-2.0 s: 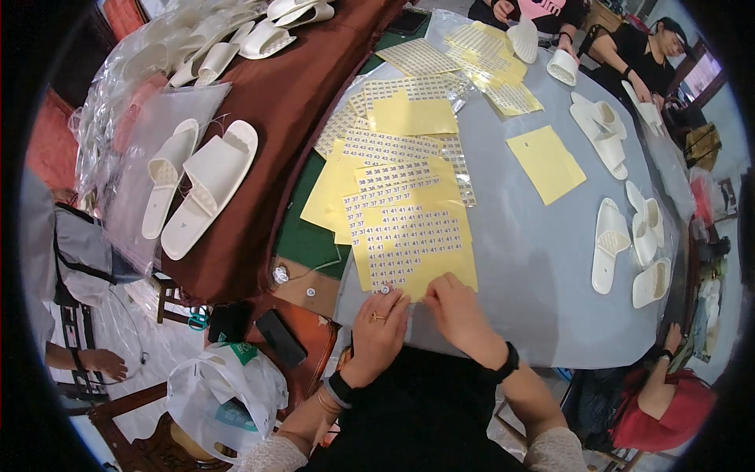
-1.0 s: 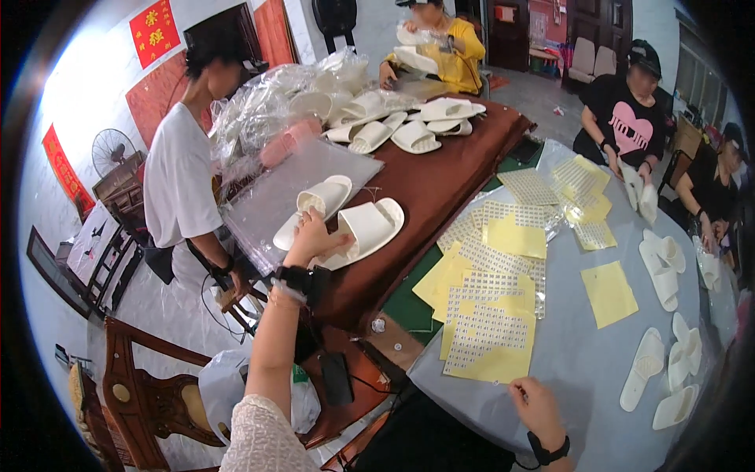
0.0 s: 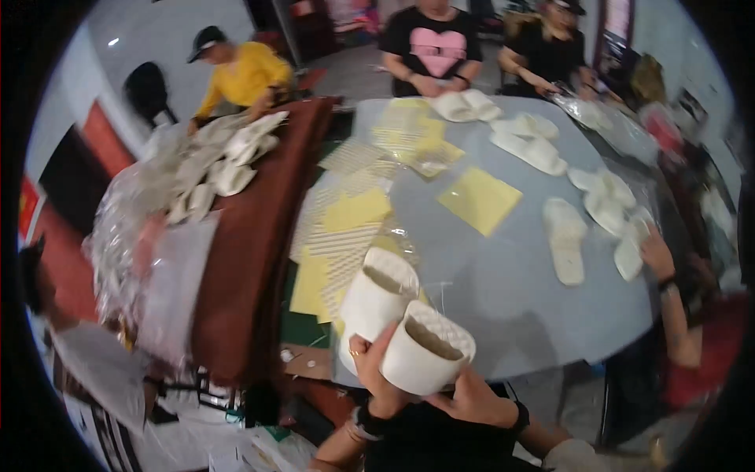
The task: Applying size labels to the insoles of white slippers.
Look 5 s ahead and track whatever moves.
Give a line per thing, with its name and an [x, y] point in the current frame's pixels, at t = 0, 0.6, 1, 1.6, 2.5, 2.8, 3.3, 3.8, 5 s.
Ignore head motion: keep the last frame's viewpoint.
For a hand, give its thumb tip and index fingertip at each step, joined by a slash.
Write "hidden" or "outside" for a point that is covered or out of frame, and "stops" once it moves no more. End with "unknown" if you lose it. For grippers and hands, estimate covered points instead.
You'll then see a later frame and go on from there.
white slipper: [377, 303] [464, 296] stops
white slipper: [426, 350] [522, 304] stops
yellow sheet of size 38 labels: [348, 259] [348, 259] [348, 259] [348, 259] [348, 259] [348, 259] [348, 259] [348, 259] [297, 225]
left hand: [406, 344]/[395, 320] [441, 358]/[445, 345] [405, 336]/[427, 335] [429, 363]/[436, 352] [410, 353]/[407, 341] [417, 345]/[412, 340] [411, 341]/[406, 336] [395, 340]/[389, 333] [262, 244]/[252, 241]
right hand: [432, 390]/[440, 348] [540, 341]/[549, 319] [486, 362]/[487, 356] [450, 372]/[454, 367] [419, 331]/[421, 328] [420, 330]/[421, 327] [420, 330]/[421, 320] [426, 320]/[425, 313] [439, 338]/[439, 328]

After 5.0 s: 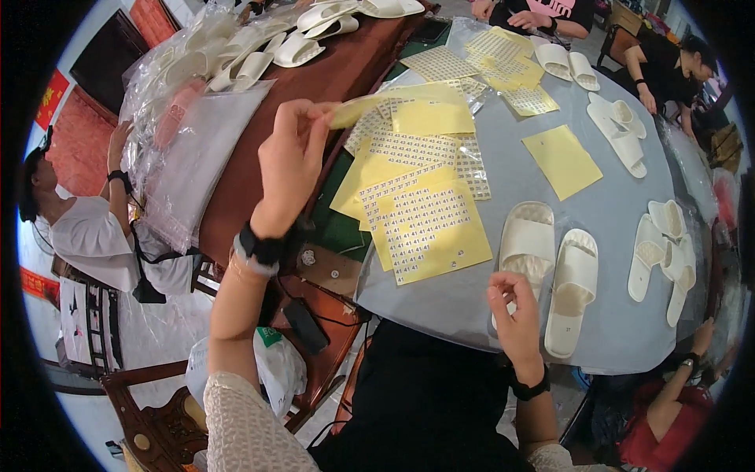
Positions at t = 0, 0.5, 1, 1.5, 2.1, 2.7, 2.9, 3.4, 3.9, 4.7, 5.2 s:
yellow sheet of size 38 labels: [395, 104] [462, 248] [457, 262] [452, 272] [447, 276] [447, 274] [446, 274] [427, 266] [433, 279] [442, 273] [438, 267]
left hand: [327, 119]/[315, 112] [394, 213]/[399, 205] [433, 261]/[439, 252] [447, 281]/[449, 264] [442, 287]/[440, 264] [444, 287]/[443, 262] [442, 289]/[441, 266] [400, 269]/[393, 249] [415, 277]/[411, 259] [430, 284]/[432, 270] [427, 282]/[424, 268]
right hand: [492, 292]/[495, 281] [515, 266]/[524, 242] [487, 283]/[499, 267] [459, 290]/[474, 279] [456, 293]/[472, 290] [458, 292]/[475, 285] [456, 294]/[470, 286] [525, 300]/[526, 299] [520, 300]/[523, 299] [447, 288]/[457, 280] [432, 276]/[450, 258]

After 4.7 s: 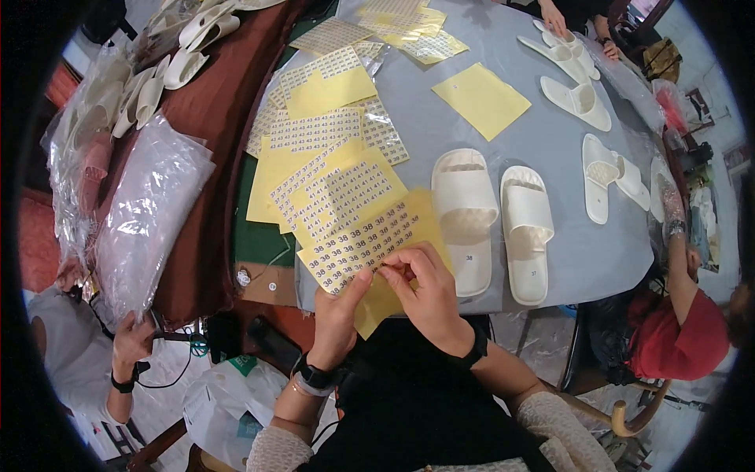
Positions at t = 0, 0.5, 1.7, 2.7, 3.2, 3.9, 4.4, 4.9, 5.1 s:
yellow sheet of size 38 labels: [372, 257] [369, 252] [358, 264] [359, 264] [365, 258] [369, 256] [368, 257] [331, 256] [311, 255]
stack of clear plastic bags: [147, 212] [147, 212] [663, 147] [673, 174] stops
left hand: [364, 272]/[364, 255] [362, 269]/[357, 254] [331, 268]/[329, 252] [362, 276]/[354, 257] [369, 275]/[364, 258] [367, 275]/[359, 257] [365, 275]/[359, 257] [310, 271]/[304, 249] [288, 271]/[285, 251]
right hand: [384, 271]/[392, 260] [361, 265]/[374, 240] [653, 217]/[652, 212] [389, 277]/[397, 265] [395, 277]/[405, 268] [393, 276]/[404, 268] [393, 275]/[405, 266] [485, 273]/[489, 270] [539, 266]/[539, 264]

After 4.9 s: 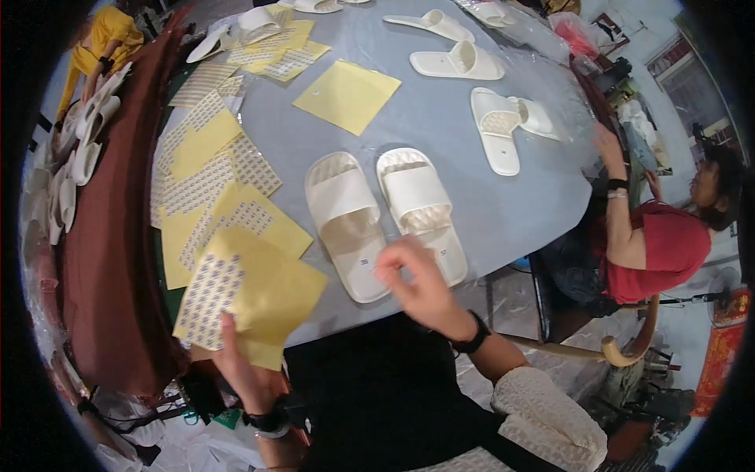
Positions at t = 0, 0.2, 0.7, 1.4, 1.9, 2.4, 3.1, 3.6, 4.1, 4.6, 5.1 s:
white slipper: [347, 224] [347, 224] [347, 224] [347, 224] [347, 224] [361, 196] [503, 73] stops
white slipper: [420, 210] [420, 210] [420, 210] [420, 210] [418, 201] [413, 163] [536, 93] stops
yellow sheet of size 38 labels: [248, 297] [233, 301] [240, 300] [232, 301] [207, 309] [221, 301] [324, 301] [306, 192] [298, 195] stops
clear plastic bag: hidden hidden hidden hidden hidden hidden hidden [73, 354] [72, 315] [154, 207] [507, 84]
left hand: [223, 319]/[216, 300] [208, 324]/[204, 306] [211, 324]/[207, 305] [205, 327]/[203, 307] [182, 335]/[188, 314] [194, 325]/[195, 306] [298, 308]/[300, 295] [156, 350]/[133, 345] [107, 343]/[97, 337] [248, 325]/[218, 287] [305, 339]/[289, 303]
right hand: [380, 272]/[385, 266] [449, 242]/[450, 240] [450, 254]/[452, 253] [450, 251]/[455, 243] [393, 259]/[392, 234] [377, 205]/[384, 185] [380, 280]/[364, 269] [346, 163]/[350, 152] [344, 181]/[345, 152] [266, 338]/[223, 295] [528, 97]/[534, 92]

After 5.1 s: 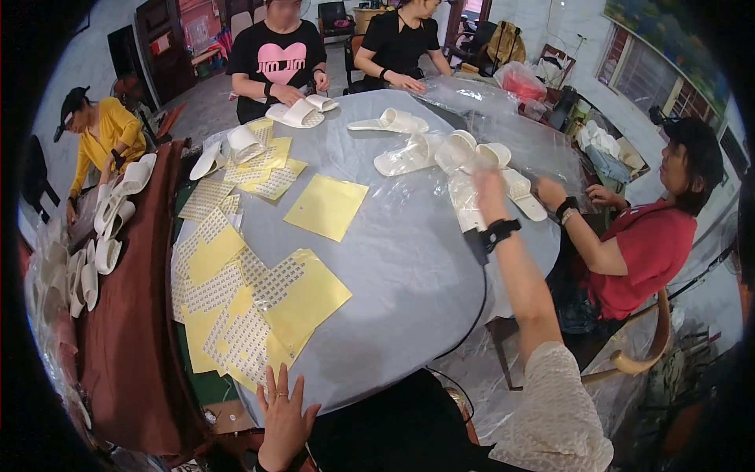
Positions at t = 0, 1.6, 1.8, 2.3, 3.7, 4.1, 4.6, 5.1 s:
white slipper: hidden hidden hidden hidden [295, 335] [371, 327] [371, 327] [365, 327]
white slipper: hidden hidden hidden hidden [350, 358] [424, 277] [424, 277] [398, 280]
left hand: [318, 411]/[301, 382] outside outside [188, 415]/[176, 407] [326, 361]/[306, 338] [346, 373]/[340, 361] [274, 451]/[256, 455] [243, 426]/[225, 422]
right hand: [478, 169]/[483, 162] [400, 212]/[391, 202] [397, 207]/[388, 199] [358, 244]/[349, 231] [357, 403]/[362, 363] [461, 277]/[471, 254] [426, 296]/[426, 271] [391, 327]/[399, 289]

